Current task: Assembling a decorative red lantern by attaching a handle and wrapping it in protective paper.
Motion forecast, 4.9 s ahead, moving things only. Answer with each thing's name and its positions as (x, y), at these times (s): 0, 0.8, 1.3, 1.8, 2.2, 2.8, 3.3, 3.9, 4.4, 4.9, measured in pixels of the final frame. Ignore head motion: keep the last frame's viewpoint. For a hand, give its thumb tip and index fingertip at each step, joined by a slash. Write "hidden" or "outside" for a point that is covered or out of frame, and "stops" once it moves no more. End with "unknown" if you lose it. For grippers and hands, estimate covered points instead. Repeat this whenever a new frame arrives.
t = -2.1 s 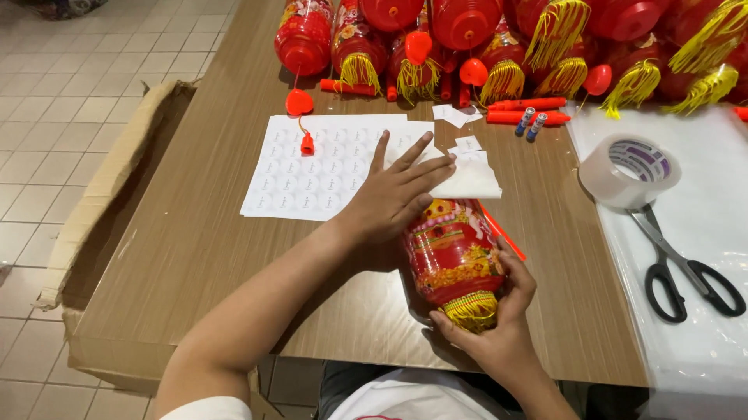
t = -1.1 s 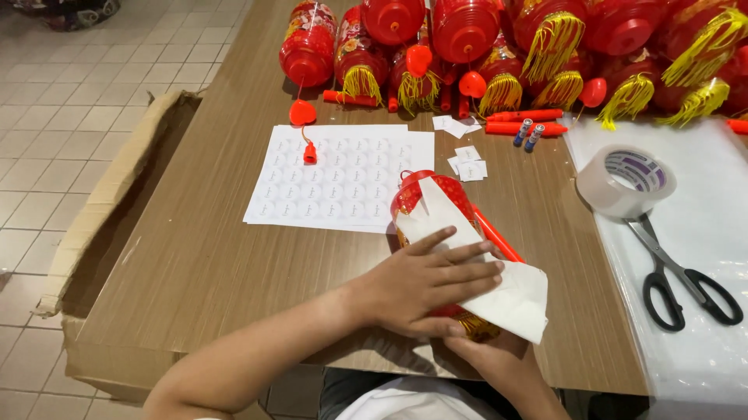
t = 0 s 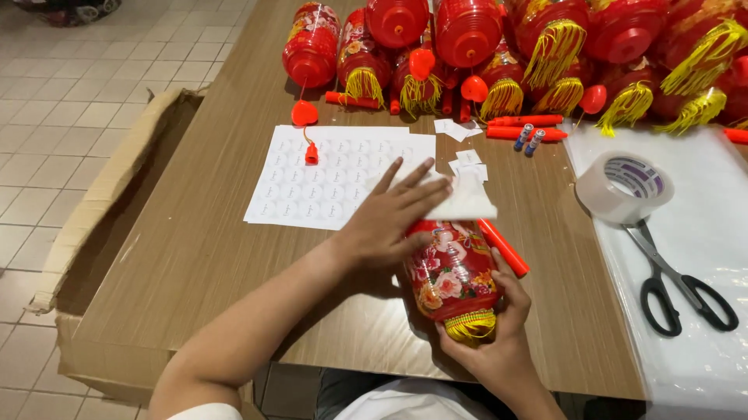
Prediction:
red lantern with yellow tassel and stick handle: (451, 262) (472, 268) (483, 268) (463, 286) (473, 287) (481, 267) (480, 265) (472, 265) stops
white tissue: (453, 198) (452, 198) (433, 194) (441, 183) (449, 173) (388, 206) (437, 188) (419, 191) (440, 180) (436, 213)
left hand: (437, 241)/(458, 195) (437, 218)/(442, 195) (433, 220)/(422, 243) (393, 186)/(449, 214) (404, 201)/(457, 216) (381, 174)/(382, 205) (422, 226)/(431, 193) (420, 213)/(400, 221) (427, 222)/(432, 184) (423, 237)/(433, 215)
right hand: (437, 332)/(494, 278) (474, 309)/(504, 248) (497, 293)/(517, 243) (513, 318)/(501, 265) (546, 305)/(505, 279) (485, 343)/(538, 260) (471, 341)/(530, 267) (462, 342)/(515, 269) (461, 345)/(506, 270) (465, 341)/(508, 264)

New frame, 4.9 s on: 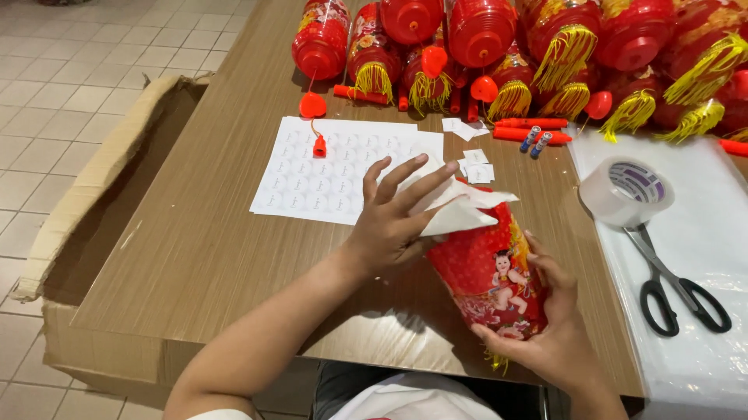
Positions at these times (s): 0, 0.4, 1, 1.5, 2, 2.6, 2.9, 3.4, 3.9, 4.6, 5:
red lantern with yellow tassel and stick handle: (489, 266) (504, 250) (508, 230) (514, 220) (468, 226) (455, 222) (459, 199) (481, 169) (483, 176) (484, 198) (481, 193)
white tissue: (458, 208) (439, 183) (473, 223) (497, 235) (478, 241) (425, 166) (416, 149) (451, 181) (453, 176) (442, 189) (450, 193)
left hand: (445, 231)/(455, 209) (432, 190)/(441, 184) (444, 239)/(451, 205) (474, 291)/(505, 263) (448, 291)/(474, 230) (389, 207)/(412, 174) (402, 191)/(414, 173) (410, 196)/(418, 175) (425, 201)/(438, 178) (393, 178)/(405, 163) (416, 201)/(430, 187)
right hand: (479, 335)/(527, 261) (502, 319)/(558, 245) (569, 241)/(518, 213) (567, 225)/(508, 209) (533, 247)/(478, 230) (440, 281)/(506, 205) (450, 262)/(514, 173) (466, 221)/(506, 132) (467, 231)/(514, 142) (467, 239)/(488, 167) (467, 234)/(479, 175)

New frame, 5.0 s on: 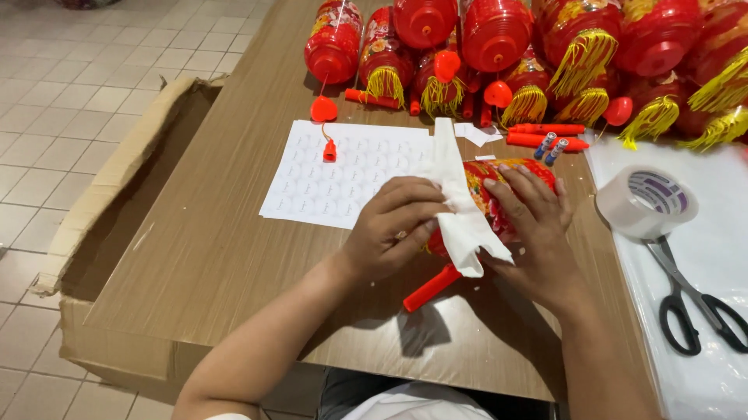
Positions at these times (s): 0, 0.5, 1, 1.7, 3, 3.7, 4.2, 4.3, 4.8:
red lantern with yellow tassel and stick handle: (491, 203) (498, 196) (496, 199) (489, 199) (490, 197) (464, 253) (479, 258) (488, 256) (467, 235)
white tissue: (458, 204) (478, 219) (460, 180) (450, 168) (354, 126) (414, 173) (409, 169) stops
left hand: (424, 212)/(438, 198) (445, 240)/(461, 208) (446, 222)/(446, 179) (433, 215)/(437, 171) (342, 145)/(348, 136) (416, 197)/(420, 175) (444, 229)/(453, 193) (464, 287)/(474, 218) (442, 260)/(454, 214)
right hand: (476, 245)/(489, 185) (497, 249)/(527, 169) (492, 247)/(519, 171) (494, 250)/(519, 169) (499, 248)/(550, 159) (462, 303)/(469, 237) (621, 276)/(636, 241) (596, 296)/(602, 255) (610, 279)/(613, 244)

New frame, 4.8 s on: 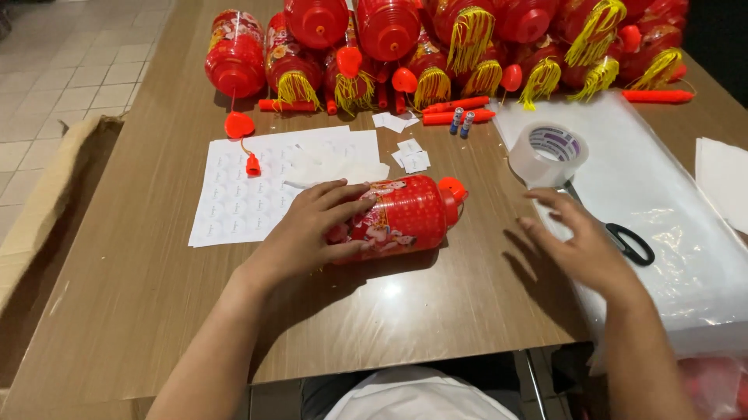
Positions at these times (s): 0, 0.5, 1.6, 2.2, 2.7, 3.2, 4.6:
red lantern with yellow tassel and stick handle: (386, 218) (391, 215) (391, 211) (394, 209) (406, 207) (400, 216) (388, 217)
roll of clear tape: (548, 154) (551, 150) (717, 135) (707, 134) (712, 127) stops
black-handled scissors: (602, 228) (602, 228) (602, 228) (602, 228) (592, 216) (727, 147) (732, 136)
clear plastic bag: (619, 210) (619, 210) (619, 210) (619, 210) (619, 210) (619, 210) (636, 193)
left hand: (368, 247)/(372, 201) (360, 216)/(366, 200) (339, 205)/(344, 197) (344, 207)/(350, 199) (359, 218)/(361, 210) (348, 217)/(351, 206) (338, 215)/(341, 209)
right hand: (519, 229)/(517, 197) (559, 178)/(567, 159) (692, 153)/(721, 143) (685, 150)/(714, 139) (583, 215)/(596, 213) (705, 150)/(715, 148) (713, 162)/(705, 163)

